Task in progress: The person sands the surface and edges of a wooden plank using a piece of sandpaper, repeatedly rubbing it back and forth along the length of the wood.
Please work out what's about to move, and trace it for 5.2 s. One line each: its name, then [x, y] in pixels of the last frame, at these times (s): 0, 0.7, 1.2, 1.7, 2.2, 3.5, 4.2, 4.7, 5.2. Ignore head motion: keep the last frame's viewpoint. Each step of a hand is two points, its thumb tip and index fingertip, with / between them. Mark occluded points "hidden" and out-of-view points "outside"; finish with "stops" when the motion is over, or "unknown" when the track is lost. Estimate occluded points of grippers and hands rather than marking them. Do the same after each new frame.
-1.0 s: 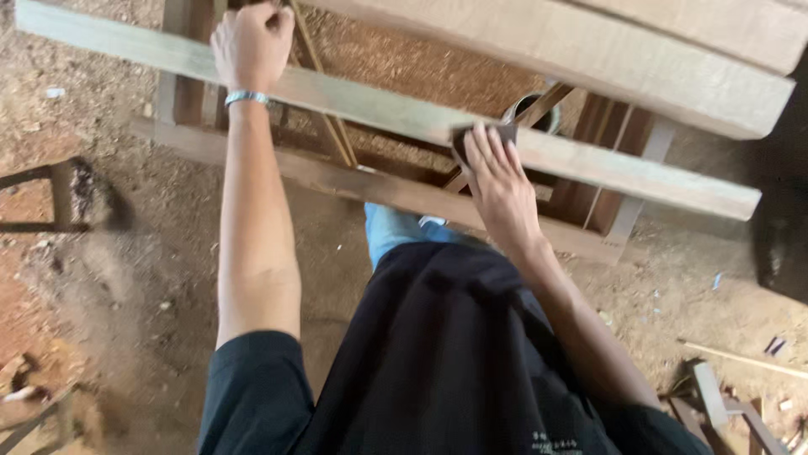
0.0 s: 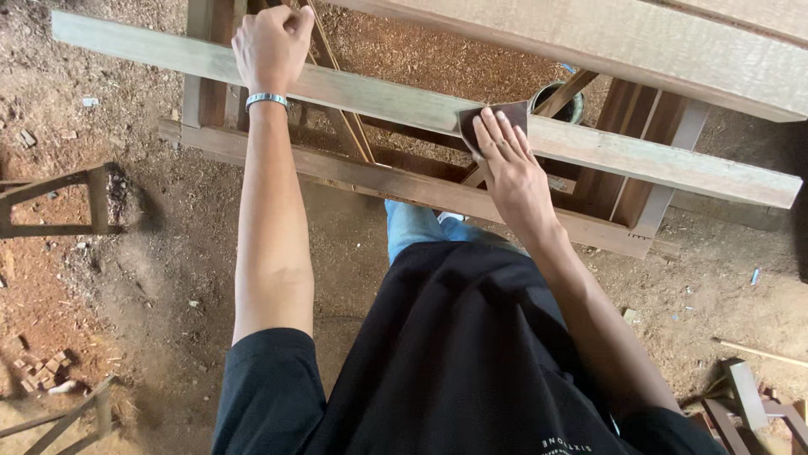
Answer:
dark brown sandpaper piece: [492, 128] [503, 103] [515, 121] [496, 127] [451, 101] [531, 101] [578, 133] [579, 121] [552, 94]
left hand: [304, 6]/[299, 30] outside/[294, 33] [313, 5]/[304, 37] [314, 8]/[306, 23] [307, 22]/[299, 44] [432, 100]/[433, 51] [436, 119]/[444, 64] [435, 111]/[453, 67] [414, 110]/[388, 55]
right hand: [475, 155]/[474, 114] [476, 133]/[492, 89] [485, 134]/[504, 96] [472, 134]/[491, 98] [421, 121]/[436, 85] [490, 117]/[520, 82] [531, 128]/[578, 100] [536, 108]/[578, 81] [499, 100]/[520, 64]

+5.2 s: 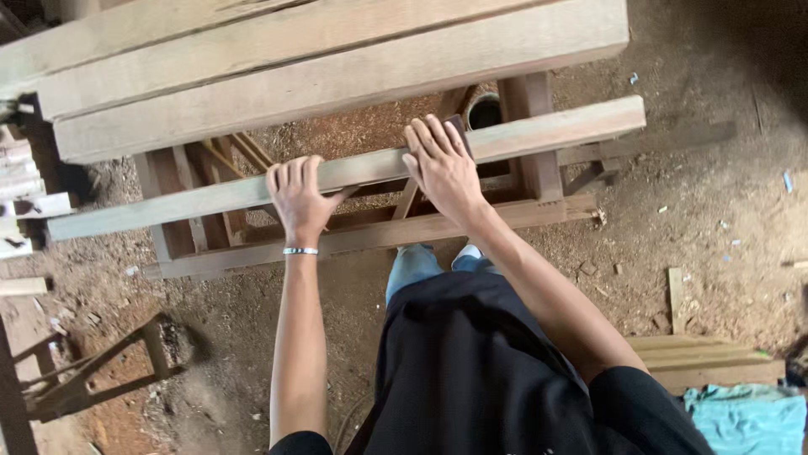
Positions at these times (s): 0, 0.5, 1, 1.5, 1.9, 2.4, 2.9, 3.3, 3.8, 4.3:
dark brown sandpaper piece: [446, 136] [422, 147] [404, 146] [353, 167] [344, 184] [361, 198] [401, 195] [407, 192] [372, 194] [380, 194]
left hand: [356, 191]/[318, 162] [348, 192]/[308, 165] [329, 195]/[300, 166] [311, 184]/[312, 168] [340, 203]/[324, 159] [362, 215]/[350, 181] [423, 201]/[404, 178] [429, 183]/[405, 169] [399, 182]/[386, 173] [405, 195]/[404, 173]
right hand: [405, 159]/[409, 127] [383, 158]/[392, 131] [362, 142]/[375, 137] [331, 162]/[341, 154] [361, 191]/[351, 178] [434, 147]/[424, 149] [448, 139]/[459, 132] [441, 154]/[449, 146] [445, 155]/[453, 149] [447, 149]/[457, 144]

